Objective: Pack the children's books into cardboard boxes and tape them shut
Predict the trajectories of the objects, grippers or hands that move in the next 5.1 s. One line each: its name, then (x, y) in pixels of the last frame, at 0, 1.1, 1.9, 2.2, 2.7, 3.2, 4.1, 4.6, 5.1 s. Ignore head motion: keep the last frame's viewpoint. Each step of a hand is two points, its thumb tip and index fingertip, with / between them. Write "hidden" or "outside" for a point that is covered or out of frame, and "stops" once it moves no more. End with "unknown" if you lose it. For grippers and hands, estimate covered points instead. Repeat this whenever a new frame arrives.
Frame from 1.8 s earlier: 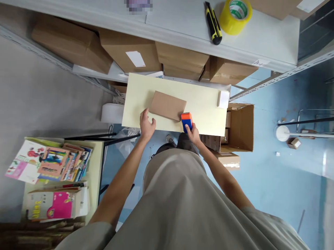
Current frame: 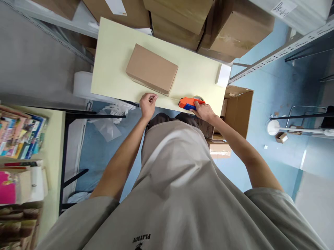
small brown cardboard box: (152, 69) hidden (152, 69) (153, 66) (161, 72) (164, 74) (164, 83) (159, 71) (150, 59)
orange and blue tape dispenser: (191, 103) (190, 101) (197, 94) (186, 75) (167, 97) (193, 102) (189, 91) (187, 85) (190, 71)
right hand: (188, 108)/(194, 102) (189, 107)/(192, 103) (196, 100)/(197, 95) (187, 80)/(186, 74) (172, 100)/(167, 99) (195, 106)/(194, 102) unknown

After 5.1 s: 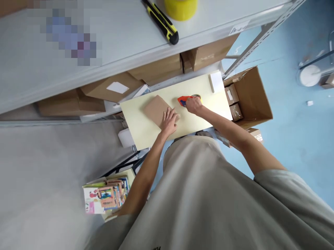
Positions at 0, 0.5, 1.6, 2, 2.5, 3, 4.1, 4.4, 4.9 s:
small brown cardboard box: (159, 112) (152, 118) (159, 113) (159, 114) (175, 110) (181, 108) (193, 104) (189, 102) (189, 101)
orange and blue tape dispenser: (188, 101) (159, 60) (120, 29) stops
left hand: (174, 124)/(179, 116) (154, 78)/(154, 66) (169, 122)/(155, 123) (170, 122)/(155, 122) (188, 121)/(181, 119) (165, 92)/(167, 101) (190, 114)/(182, 112) (184, 116)/(179, 112) (179, 107)/(173, 97)
right hand: (186, 106)/(188, 105) (160, 75)/(160, 67) (187, 121)/(185, 121) (182, 122)/(179, 118) (191, 114)/(189, 102) (196, 95)/(190, 103) (204, 109)/(203, 96) (202, 110)/(203, 91) (209, 87)/(206, 74)

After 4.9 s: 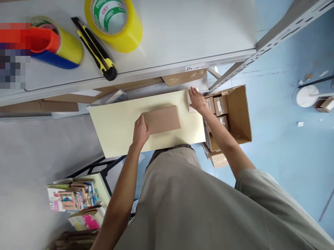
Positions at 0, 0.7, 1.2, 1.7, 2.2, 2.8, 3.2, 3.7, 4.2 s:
white shipping label: (193, 100) (193, 100) (193, 100) (193, 100) (193, 95) (192, 89) (192, 89) (198, 81) (194, 113)
left hand: (148, 126)/(143, 114) (184, 122)/(187, 107) (188, 116)/(189, 105) (187, 116)/(185, 103) (190, 114)/(193, 105) (189, 106)/(192, 99) (190, 106)/(191, 99) (192, 111)/(191, 99) (187, 128)/(187, 124)
right hand: (188, 105)/(187, 89) (196, 110)/(192, 110) (196, 110)/(192, 103) (194, 113)/(189, 103) (195, 85)/(192, 86) (192, 74)/(191, 78) (193, 75)/(191, 80) (205, 75)/(202, 78) (206, 110)/(206, 113)

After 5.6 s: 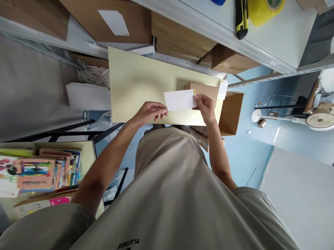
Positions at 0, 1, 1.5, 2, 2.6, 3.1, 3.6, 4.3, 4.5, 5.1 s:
white shipping label: (180, 100) (153, 112) (175, 85) (193, 100) (188, 95) (203, 103) (198, 112) (149, 150) (144, 152) (153, 155)
left hand: (168, 112)/(166, 114) (149, 113)/(150, 115) unknown
right hand: (194, 94)/(194, 99) (152, 112)/(151, 114) (183, 96)/(185, 102) (194, 103)/(194, 107) (184, 111)/(182, 110) (215, 100)/(213, 102) (212, 112)/(211, 114) (150, 170)/(157, 167) (145, 177)/(152, 174) (155, 180)/(158, 179)

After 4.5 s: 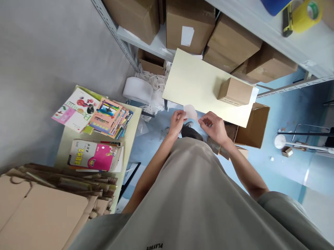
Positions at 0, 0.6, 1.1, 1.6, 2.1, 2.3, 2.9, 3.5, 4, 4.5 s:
white shipping label: (190, 112) (195, 119) (226, 113) (234, 95) (229, 93) stops
left hand: (186, 111)/(183, 113) (195, 114)/(195, 115) (220, 105)/(218, 106) (227, 90)/(226, 93) (224, 88)/(224, 90) (224, 88)/(224, 90) (223, 88)/(223, 90) (223, 88)/(223, 90) (224, 88)/(225, 90) (224, 92)/(223, 88)
right hand: (197, 120)/(200, 124) (203, 128)/(203, 131) (242, 111)/(240, 115) (249, 93)/(245, 99) (239, 93)/(237, 95) (237, 93)/(236, 95) (241, 93)/(238, 91) (233, 94)/(232, 87) (228, 95)/(227, 87) (226, 93)/(226, 84)

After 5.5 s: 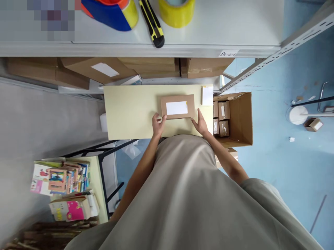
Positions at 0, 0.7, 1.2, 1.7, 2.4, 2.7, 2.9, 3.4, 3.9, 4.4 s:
small brown cardboard box: (177, 107) (180, 120) (178, 137) (180, 149) (200, 133) (201, 132) (204, 131) (251, 127) (246, 120) (241, 104)
white shipping label: (177, 108) hidden hidden (182, 137) (190, 127) (190, 127) (193, 127) hidden hidden hidden
left hand: (168, 116)/(160, 112) (166, 120)/(163, 118) (166, 135)/(165, 134) (167, 143)/(166, 138) (173, 135)/(171, 133) (175, 135)/(171, 133) (178, 134)/(174, 132) (242, 134)/(243, 126) (237, 117)/(241, 111) (219, 112)/(220, 104)
right hand: (190, 118)/(195, 108) (195, 117)/(196, 115) (191, 139)/(190, 136) unknown

